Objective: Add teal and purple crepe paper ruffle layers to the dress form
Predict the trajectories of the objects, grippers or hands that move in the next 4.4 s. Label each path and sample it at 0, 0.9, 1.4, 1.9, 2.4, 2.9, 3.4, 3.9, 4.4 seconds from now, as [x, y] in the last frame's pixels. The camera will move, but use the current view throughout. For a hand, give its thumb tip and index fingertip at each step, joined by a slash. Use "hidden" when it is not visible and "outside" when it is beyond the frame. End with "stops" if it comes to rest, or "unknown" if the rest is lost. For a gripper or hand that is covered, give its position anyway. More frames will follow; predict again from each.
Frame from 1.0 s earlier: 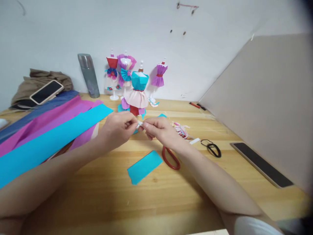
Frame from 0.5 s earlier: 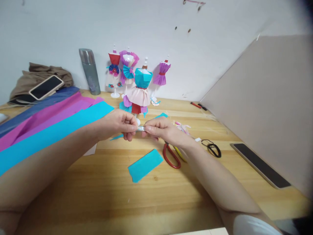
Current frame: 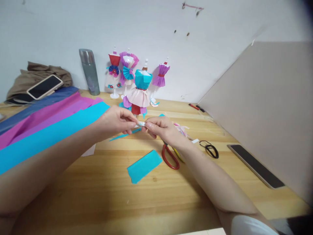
white tape roll: [141, 124] [138, 124] [142, 126] [140, 128] [140, 126] [140, 125] [148, 117] [146, 118] [139, 123]
left hand: [137, 125]/[138, 126] [131, 120]/[129, 121] unknown
right hand: [144, 123]/[143, 133] [142, 125]/[142, 135] [142, 124]/[140, 135] [140, 127]/[142, 138] [139, 128]/[144, 139] [141, 125]/[143, 136] [141, 123]/[147, 133] [140, 125]/[143, 134] [138, 126]/[141, 135]

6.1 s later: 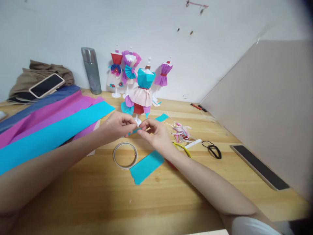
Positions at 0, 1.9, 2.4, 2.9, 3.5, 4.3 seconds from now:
white tape roll: [125, 155] [125, 155] [125, 155] [125, 155] [124, 149] [136, 132]
right hand: [136, 130]/[139, 130] [136, 138]/[136, 145] [136, 140]/[136, 143] [138, 136]/[137, 134] [135, 150]/[137, 155] [142, 132]/[142, 133]

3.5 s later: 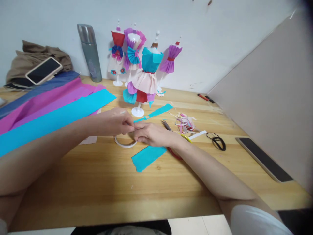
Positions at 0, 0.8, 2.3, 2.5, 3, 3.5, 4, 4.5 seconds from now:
white tape roll: [126, 138] [139, 119] [145, 113] hidden hidden [218, 63] [213, 67] [221, 86]
red and yellow handled scissors: [175, 140] [175, 140] [175, 140] [175, 140] [175, 140] [179, 135] [214, 120] [218, 112]
left hand: [129, 128]/[123, 134] [130, 122]/[129, 128] [131, 120]/[130, 125] [124, 87]/[117, 95] [125, 87]/[121, 100] [180, 75]/[176, 80] [195, 71]/[195, 75] [200, 88]/[201, 90]
right hand: [137, 139]/[138, 144] [145, 121]/[145, 122] [160, 115]/[155, 109] [164, 114]/[162, 113] [178, 129]/[180, 131] [176, 135]/[173, 126] [208, 111]/[195, 117] [199, 109]/[211, 104]

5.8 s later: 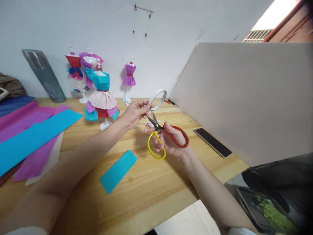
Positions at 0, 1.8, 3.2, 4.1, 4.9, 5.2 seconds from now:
white tape roll: [157, 100] [129, 136] [124, 129] [115, 127] [113, 129] [112, 126]
small teal crepe paper rectangle: [119, 171] [119, 171] [119, 171] [119, 171] [115, 181] [111, 180]
red and yellow handled scissors: [163, 134] [137, 147] stops
left hand: [155, 106]/[152, 107] [119, 143]/[118, 147] [120, 133]/[119, 142] [111, 135]/[101, 142] [107, 134]/[104, 139] [106, 131]/[106, 135]
right hand: [162, 120]/[148, 129] [144, 111]/[141, 118] [125, 129]/[124, 130] [117, 126]/[116, 134] [107, 177]/[108, 183] [101, 192]/[90, 175]

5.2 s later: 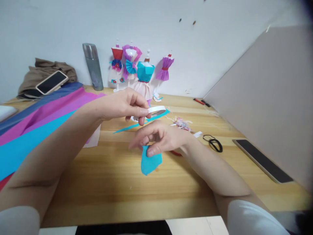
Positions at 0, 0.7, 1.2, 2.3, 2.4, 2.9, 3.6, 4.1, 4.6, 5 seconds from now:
white tape roll: [156, 112] [153, 107] [152, 109] [150, 117] [152, 117] [152, 111] [154, 124] [154, 124] [157, 116] [157, 115]
small teal crepe paper rectangle: [151, 160] [174, 124] [169, 125] [194, 126] [194, 125] [177, 127] [179, 125] [174, 126] [170, 123] [170, 121]
left hand: [150, 116]/[148, 120] [151, 116]/[149, 119] [150, 117]/[149, 121] [161, 92]/[158, 124] [161, 90]/[160, 123] [161, 92]/[157, 119] [159, 121]/[159, 132] [157, 126]/[159, 129] [157, 121]/[158, 126] [156, 121]/[157, 125]
right hand: [148, 165]/[133, 150] [164, 120]/[168, 120] [159, 123]/[162, 118] [206, 123]/[204, 125] [202, 123]/[199, 126] [224, 112]/[185, 120] [177, 122]/[164, 116] [171, 122]/[164, 123] [165, 115]/[168, 118] [161, 110]/[168, 114]

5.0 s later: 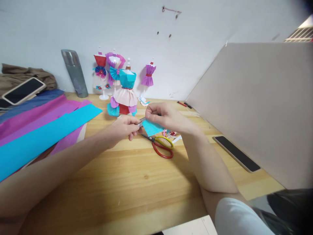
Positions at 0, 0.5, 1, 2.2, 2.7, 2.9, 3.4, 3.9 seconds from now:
white tape roll: [141, 122] [139, 119] [136, 116] [136, 121] [138, 120] [139, 122] stops
small teal crepe paper rectangle: [153, 128] [150, 127] [148, 132] [147, 135] [145, 136] [143, 137] stops
left hand: [141, 128]/[142, 133] [144, 121]/[139, 129] [143, 131]/[144, 125] [140, 133]/[142, 130] [140, 134]/[144, 126] [141, 134]/[145, 127] [142, 136]/[139, 132] [142, 136]/[145, 129]
right hand: [144, 118]/[151, 120] [142, 118]/[146, 122] [143, 121]/[148, 125] [144, 121]/[149, 127] [169, 101]/[177, 111] [157, 120]/[161, 124] [143, 127]/[146, 131] [151, 112]/[158, 118]

